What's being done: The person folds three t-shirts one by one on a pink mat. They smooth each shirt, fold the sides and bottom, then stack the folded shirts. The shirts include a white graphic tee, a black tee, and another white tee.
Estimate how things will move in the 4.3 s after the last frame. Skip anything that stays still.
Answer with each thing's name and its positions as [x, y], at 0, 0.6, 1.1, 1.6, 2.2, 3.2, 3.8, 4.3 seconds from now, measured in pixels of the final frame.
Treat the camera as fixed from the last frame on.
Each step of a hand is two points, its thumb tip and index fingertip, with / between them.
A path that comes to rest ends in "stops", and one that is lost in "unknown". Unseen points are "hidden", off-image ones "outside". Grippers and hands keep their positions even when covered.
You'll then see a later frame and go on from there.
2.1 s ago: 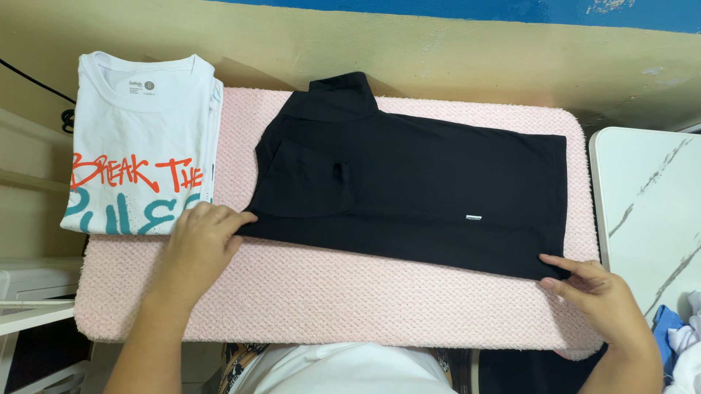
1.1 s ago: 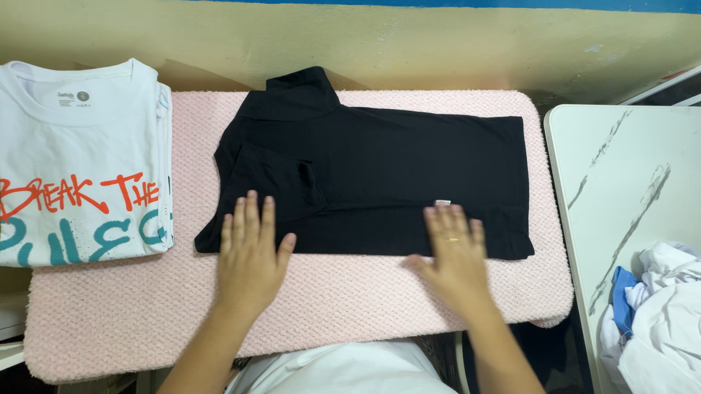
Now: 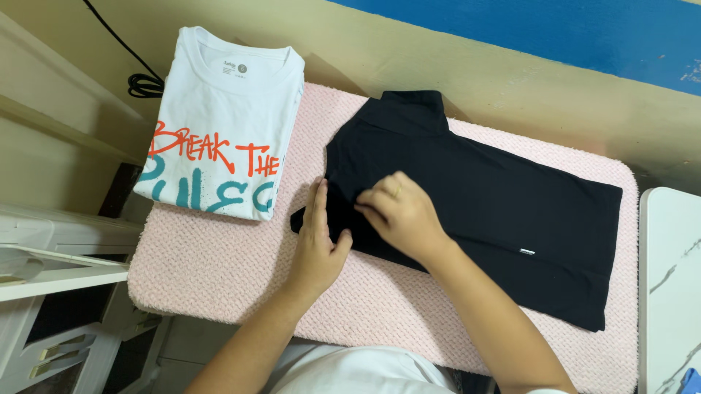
black t-shirt: [460, 210] [465, 205] [465, 205] [457, 202] [466, 221] [478, 230] stops
left hand: [349, 231]/[324, 180] [372, 239]/[355, 197] [373, 177]/[347, 154] [385, 86]/[358, 94] [342, 159]/[362, 137] [368, 164]/[355, 133] [343, 139]/[339, 131] [348, 170]/[342, 138]
right hand: [364, 210]/[366, 201] [391, 273]/[400, 215] [593, 193]/[609, 179] [596, 195]/[601, 186] [620, 254]/[622, 245] [402, 180]/[419, 152] [411, 174]/[417, 162] [399, 188]/[410, 175]

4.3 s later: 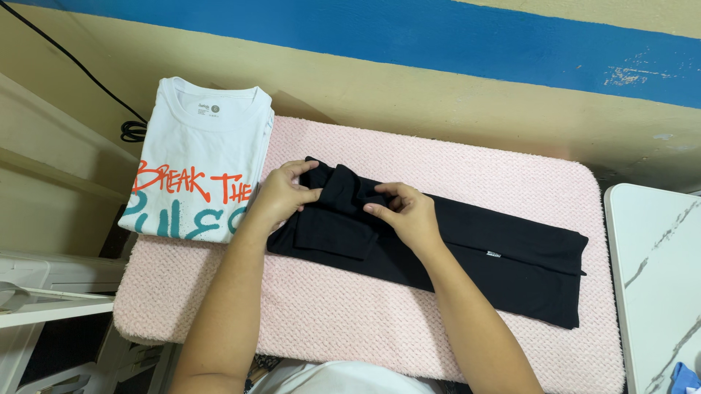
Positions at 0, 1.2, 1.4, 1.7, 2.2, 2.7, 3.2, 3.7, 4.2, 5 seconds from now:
black t-shirt: [444, 243] [427, 241] [422, 239] [425, 240] [385, 219] [370, 219] [370, 219] [358, 220] [327, 258] [198, 138]
left hand: [322, 194]/[316, 166] [380, 224]/[373, 190] [380, 224]/[373, 190] [391, 224]/[388, 194] [362, 215]/[369, 190] [353, 198]/[355, 169] [348, 200]/[332, 169] [319, 217]/[342, 214] [287, 257]/[314, 250] [141, 185]/[102, 153]
right hand: [370, 206]/[380, 194] [498, 224]/[528, 206] [550, 248]/[590, 248] [539, 243]/[566, 238] [428, 222]/[429, 197] [381, 223]/[390, 189] [384, 234]/[424, 192] [404, 226]/[429, 206] [403, 250]/[410, 239] [227, 172]/[239, 119]

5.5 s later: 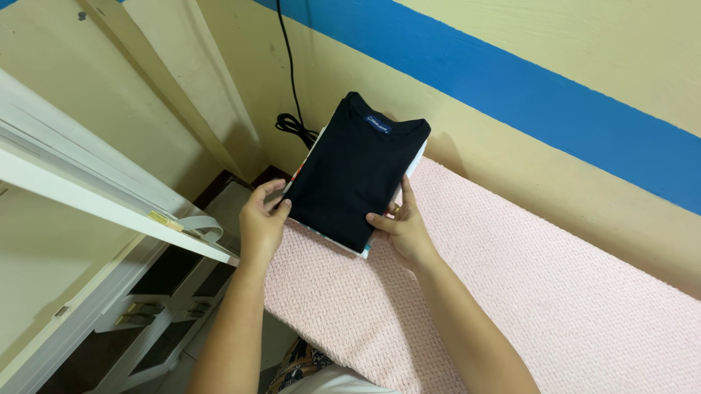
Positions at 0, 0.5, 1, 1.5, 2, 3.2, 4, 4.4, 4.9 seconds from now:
black t-shirt: [353, 175] [339, 179] stops
plain white t-shirt: hidden hidden outside outside [574, 333] [511, 292] [525, 295] [497, 318] [479, 313]
left hand: [288, 199]/[281, 179] [398, 243]/[403, 223] [510, 381]/[526, 371] [512, 386]/[521, 370] [493, 290]/[493, 287] [445, 222]/[455, 211] [480, 256]/[484, 250] [530, 302]/[536, 281] [490, 309]/[502, 294]
right hand: [370, 217]/[403, 172] [410, 299]/[427, 248] outside outside outside [572, 351]/[594, 308] [628, 331]/[628, 320] [556, 316]/[570, 301] [565, 317]/[569, 302]

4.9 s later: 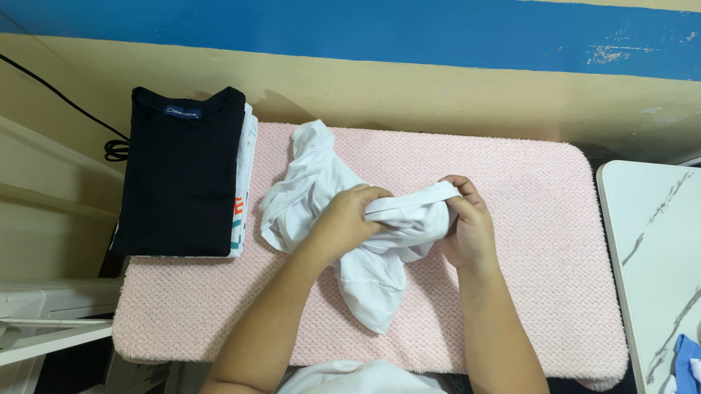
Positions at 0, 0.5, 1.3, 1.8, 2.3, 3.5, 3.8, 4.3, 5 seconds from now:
plain white t-shirt: [361, 235] [364, 231] [362, 221] [443, 207] [414, 204] [408, 210] [409, 206] [432, 221] [412, 228]
left hand: [381, 223]/[387, 204] [387, 218]/[399, 200] [402, 236]/[409, 202] [361, 211]/[363, 173] [391, 222]/[392, 199] [386, 198]/[386, 187] [393, 207]/[390, 194] [388, 242]/[387, 213] [377, 214]/[405, 211]
right hand: [442, 196]/[443, 180] [439, 211]/[445, 167] [429, 210]/[424, 201] [666, 235]/[679, 223] [423, 224]/[437, 220] [421, 217]/[425, 192] [416, 219]/[437, 179] [498, 181]/[456, 177] [439, 202]/[429, 189]

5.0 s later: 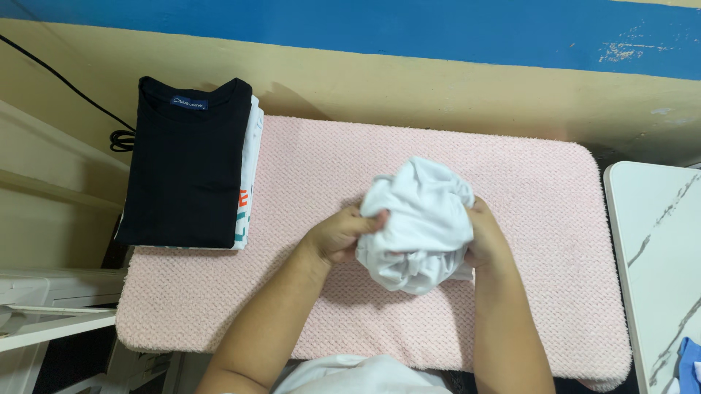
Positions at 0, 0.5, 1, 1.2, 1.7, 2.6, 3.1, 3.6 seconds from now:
plain white t-shirt: [416, 224] [401, 222] [514, 213] [479, 216] [468, 209] [446, 255] [414, 226] [423, 221]
left hand: [382, 209]/[410, 207] [392, 200]/[392, 181] [379, 204]/[387, 165] [428, 229]/[423, 194] [356, 162]/[347, 161] [203, 199]/[179, 142] [180, 128]/[136, 68] [306, 190]/[290, 169]
right hand: [445, 200]/[435, 186] [451, 209]/[445, 191] [648, 196]/[604, 186] [543, 183]/[515, 179] [609, 208]/[576, 196] [680, 266]/[691, 211] [699, 168]/outside [547, 220]/[561, 207]

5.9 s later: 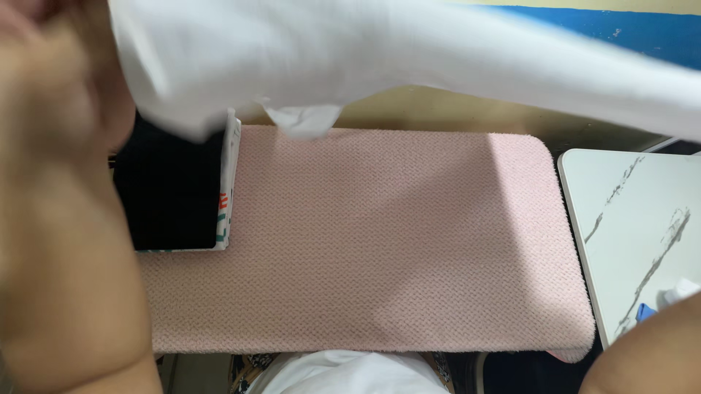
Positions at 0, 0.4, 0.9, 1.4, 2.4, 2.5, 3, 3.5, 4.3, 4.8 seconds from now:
plain white t-shirt: [394, 49] [410, 239] [408, 249] [398, 200] [419, 167] [410, 193] [405, 236] [412, 237] [412, 237] [419, 239]
right hand: [678, 182]/[687, 168] [619, 324]/[622, 313] [615, 354]/[624, 340] [526, 222]/[556, 186] [634, 213]/[672, 179] [610, 259]/[635, 221] [566, 313]/[580, 283] [490, 279]/[498, 254] [503, 265]/[540, 247] [317, 204]/[328, 192]

